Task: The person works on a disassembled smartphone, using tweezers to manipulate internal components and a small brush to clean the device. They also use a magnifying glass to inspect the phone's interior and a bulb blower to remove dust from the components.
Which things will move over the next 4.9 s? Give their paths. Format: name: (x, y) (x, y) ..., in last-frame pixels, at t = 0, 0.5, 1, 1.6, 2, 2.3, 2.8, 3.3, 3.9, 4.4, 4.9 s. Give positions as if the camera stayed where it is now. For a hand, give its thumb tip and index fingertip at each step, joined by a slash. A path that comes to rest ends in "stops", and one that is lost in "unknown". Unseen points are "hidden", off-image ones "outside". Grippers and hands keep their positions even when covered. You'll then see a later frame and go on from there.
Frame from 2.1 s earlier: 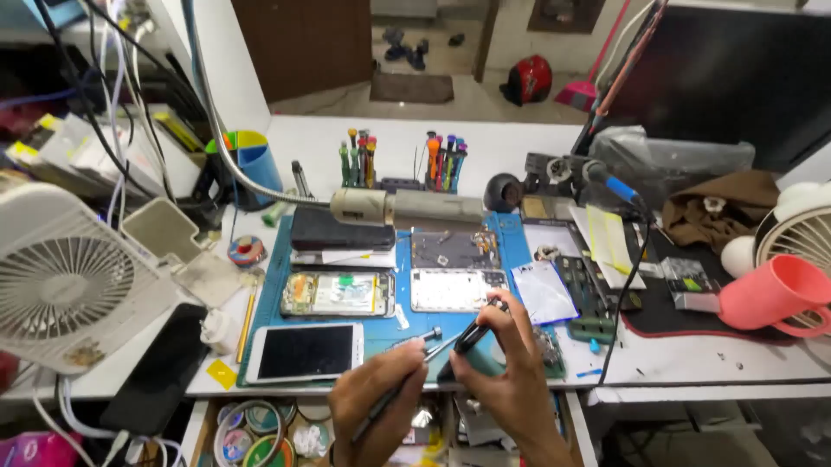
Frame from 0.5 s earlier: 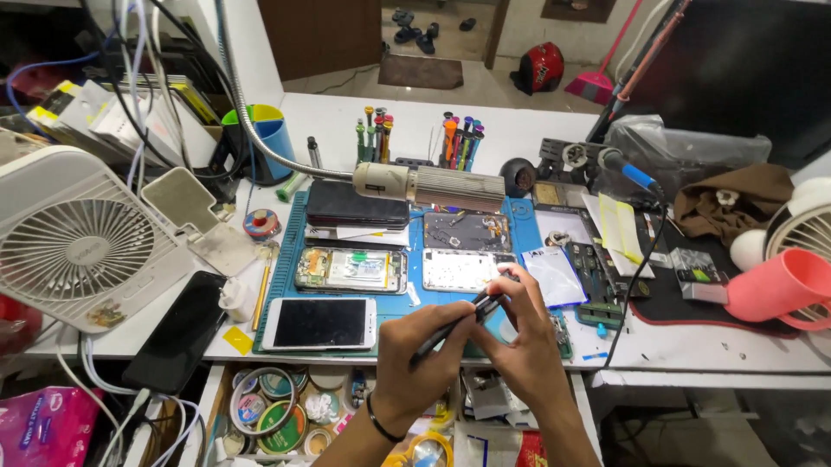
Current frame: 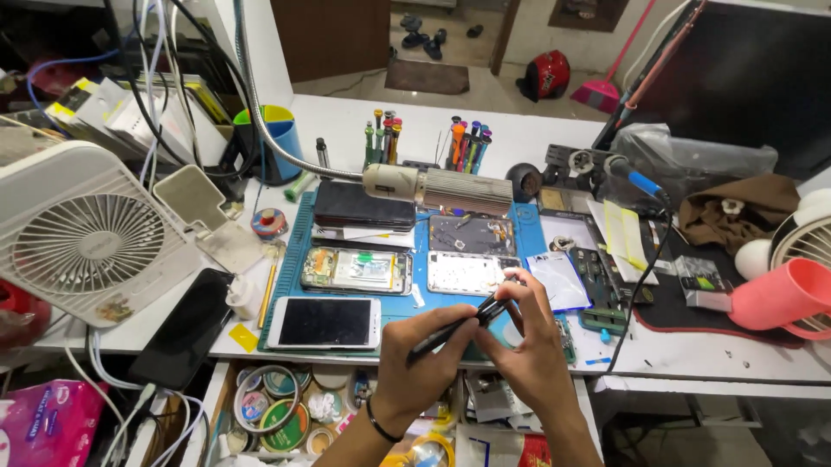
black smartphone with loose screen: (483, 315) (501, 324) (506, 319) (503, 316) (497, 321) (500, 321) (488, 315) (492, 314) (494, 310) (492, 309) (484, 310)
black-handled blade tool: (439, 339) (409, 382) (412, 375) (408, 368) (427, 364) (443, 360) (444, 356) (444, 344) (448, 335) (446, 329) (435, 343)
left hand: (474, 326)/(477, 315) (452, 353)/(456, 335) (448, 352)/(455, 334) (445, 343)/(454, 330) (464, 346)/(471, 333) (474, 341)/(482, 327) (474, 340)/(482, 322) (479, 332)/(485, 314) (480, 326)/(487, 306) (476, 322)/(484, 305) (463, 334)/(472, 318)
right hand: (475, 328)/(493, 305) (484, 342)/(508, 312) (494, 347)/(519, 322) (485, 346)/(511, 315) (483, 343)/(507, 312) (482, 340)/(506, 312) (473, 327)/(497, 303) (470, 329)/(499, 304) (475, 326)/(500, 301) (488, 325)/(499, 301) (491, 318)/(494, 302)

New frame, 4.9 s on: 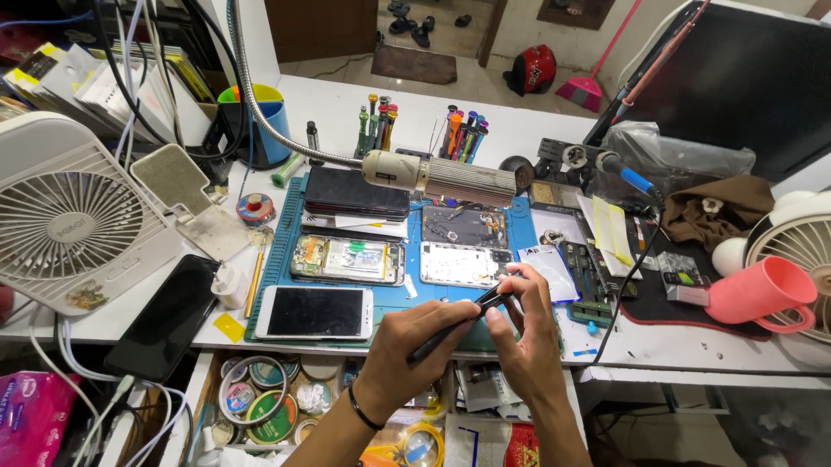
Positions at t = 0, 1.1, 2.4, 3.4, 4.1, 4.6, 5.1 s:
black smartphone with loose screen: (486, 304) (473, 317) (432, 449) outside outside outside outside
black-handled blade tool: (440, 336) (392, 352) (387, 427) outside outside outside outside
left hand: (468, 328)/(478, 311) (418, 326)/(429, 334) (439, 447)/(398, 425) outside outside outside outside
right hand: (493, 312)/(496, 296) (488, 305)/(499, 293) (446, 394)/(428, 395) outside outside outside outside

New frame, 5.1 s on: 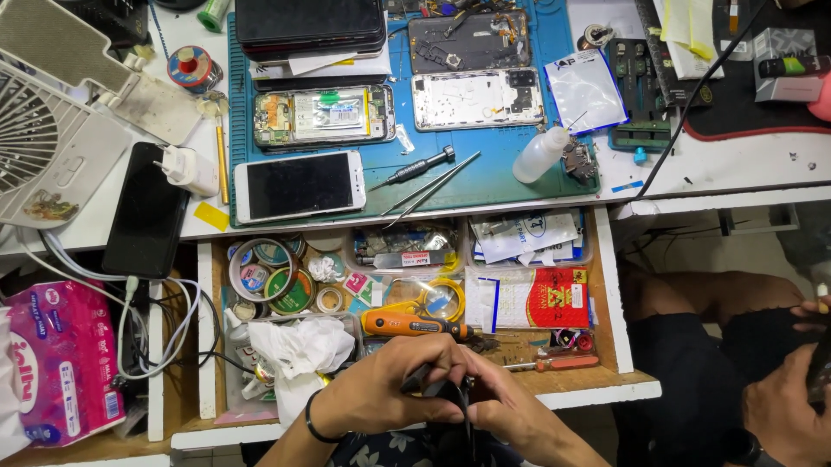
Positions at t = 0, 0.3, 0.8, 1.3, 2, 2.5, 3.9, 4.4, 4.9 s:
black smartphone with loose screen: (464, 427) (467, 426) (468, 426) (466, 426) (458, 425) (464, 437) (461, 434) (459, 432) (492, 317)
black-handled blade tool: (417, 380) (420, 379) (421, 379) (420, 377) (430, 407) (436, 406) (441, 391) (434, 394) (444, 272)
left hand: (464, 412)/(448, 385) (468, 414)/(457, 387) (468, 412)/(452, 388) (465, 412)/(449, 388) (462, 388)/(485, 379) (433, 390)/(451, 395) (442, 390)/(469, 400) (446, 399)/(467, 405) (430, 256)/(497, 262)
right hand: (464, 405)/(424, 374) (472, 397)/(429, 373) (472, 397)/(431, 359) (472, 402)/(428, 360) (466, 408)/(432, 368) (468, 410)/(431, 381) (469, 409)/(434, 377) (466, 412)/(429, 372) (494, 288)/(478, 245)

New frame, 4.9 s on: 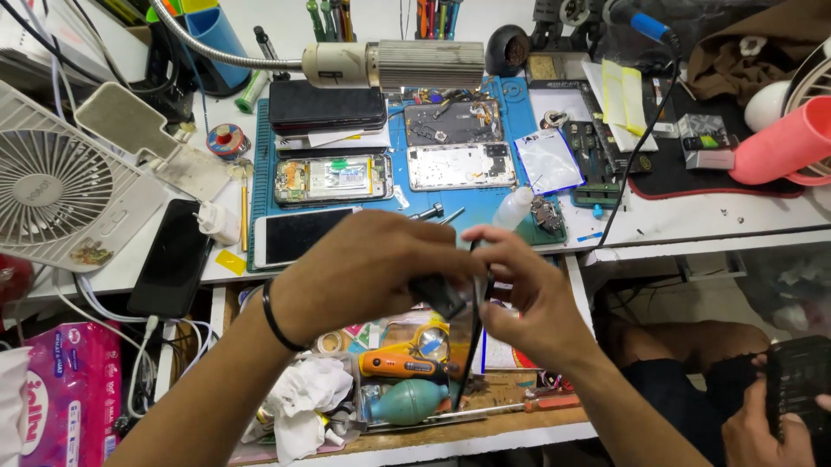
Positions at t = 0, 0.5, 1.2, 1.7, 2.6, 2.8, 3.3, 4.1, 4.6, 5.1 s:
black smartphone with loose screen: (473, 330) (462, 215) (450, 211) (456, 188) (456, 186) (453, 191) (451, 190) (450, 189) (444, 192) (443, 199)
black-handled blade tool: (434, 292) (291, 265) (338, 253) (406, 224) (428, 238) (418, 252) (408, 236) (412, 249) (409, 245) (404, 259)
left hand: (423, 281)/(473, 282) (271, 234)/(349, 222) (349, 230)/(373, 237) (430, 215)/(432, 182) (443, 218)/(447, 200) (436, 231)/(442, 207) (429, 221)/(434, 193) (430, 228)/(439, 202) (426, 227)/(435, 205) (423, 242)/(433, 221)
right hand: (474, 307)/(460, 272) (488, 197)/(495, 175) (472, 185)/(477, 167) (468, 172)/(476, 159) (462, 176)/(468, 162) (457, 182)/(462, 164) (457, 181)/(461, 162) (453, 188)/(453, 166) (447, 189)/(445, 164) (444, 198)/(446, 171)

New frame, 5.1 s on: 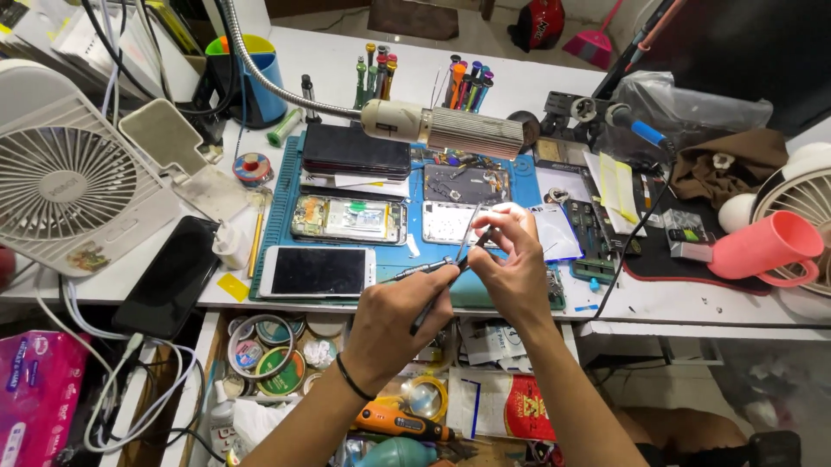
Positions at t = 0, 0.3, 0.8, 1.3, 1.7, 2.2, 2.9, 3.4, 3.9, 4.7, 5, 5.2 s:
black smartphone with loose screen: (467, 253) (464, 260) (467, 253) (469, 257) (466, 250) (464, 234) (458, 236) (456, 238) stops
black-handled blade tool: (430, 305) (399, 317) (391, 329) (386, 324) (390, 326) (424, 281) (424, 281) (422, 291) (409, 299) (385, 319) (424, 290) (398, 321)
left hand: (451, 290)/(462, 272) (424, 298)/(431, 270) (416, 309)/(424, 282) (411, 306)/(420, 279) (416, 307)/(423, 279) (444, 263)/(457, 240) (443, 263)/(455, 245) (446, 269)/(456, 254) (435, 283)/(434, 251) (412, 298)/(414, 273) (450, 269)/(458, 248) (423, 302)/(430, 290)
right hand: (470, 252)/(473, 228) (476, 246)/(474, 230) (488, 249)/(480, 230) (487, 252)/(485, 233) (480, 248)/(480, 230) (465, 233)/(466, 212) (456, 231)/(462, 211) (452, 231)/(457, 215) (452, 226)/(452, 217) (459, 229)/(456, 216) stops

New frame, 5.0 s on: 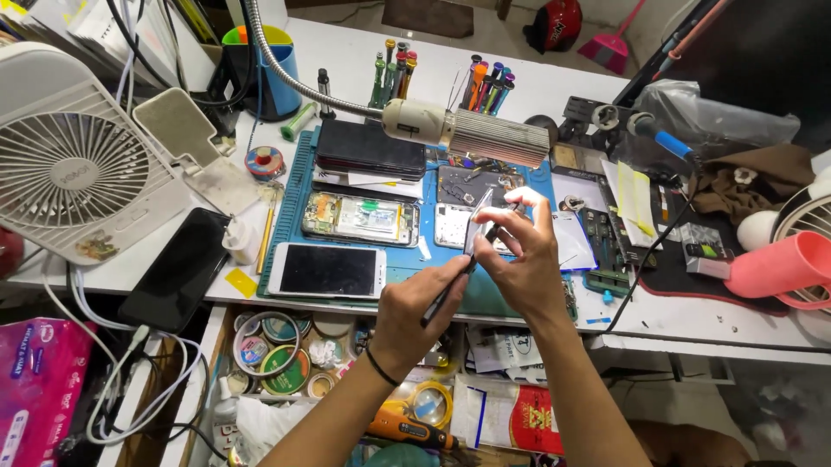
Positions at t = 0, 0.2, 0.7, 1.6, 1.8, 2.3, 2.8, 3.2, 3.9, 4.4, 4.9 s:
black smartphone with loose screen: (473, 246) (471, 251) (476, 247) (486, 256) (488, 254) (470, 254) (476, 250) (474, 249) (472, 255) (488, 254) (510, 328)
black-handled blade tool: (440, 300) (410, 329) (436, 314) (434, 326) (435, 325) (411, 332) (422, 325) (420, 329) (388, 357) (384, 373) hidden
left hand: (468, 279)/(477, 258) (436, 311)/(444, 298) (470, 288)/(480, 268) (463, 302)/(466, 281) (456, 308)/(462, 287) (438, 310)/(445, 299) (453, 298)/(464, 283) (448, 306)/(455, 291) (427, 324)/(431, 307) (356, 339)/(371, 348) (496, 381)/(500, 251)
right hand: (473, 237)/(475, 222) (475, 237)/(477, 220) (481, 239)/(481, 220) (488, 258)/(481, 245) (494, 257)/(487, 245) (480, 246)/(477, 227) (482, 245)/(480, 226) (482, 245)/(476, 228) (485, 243)/(478, 226) (501, 245)/(497, 231) (519, 349)/(514, 338)

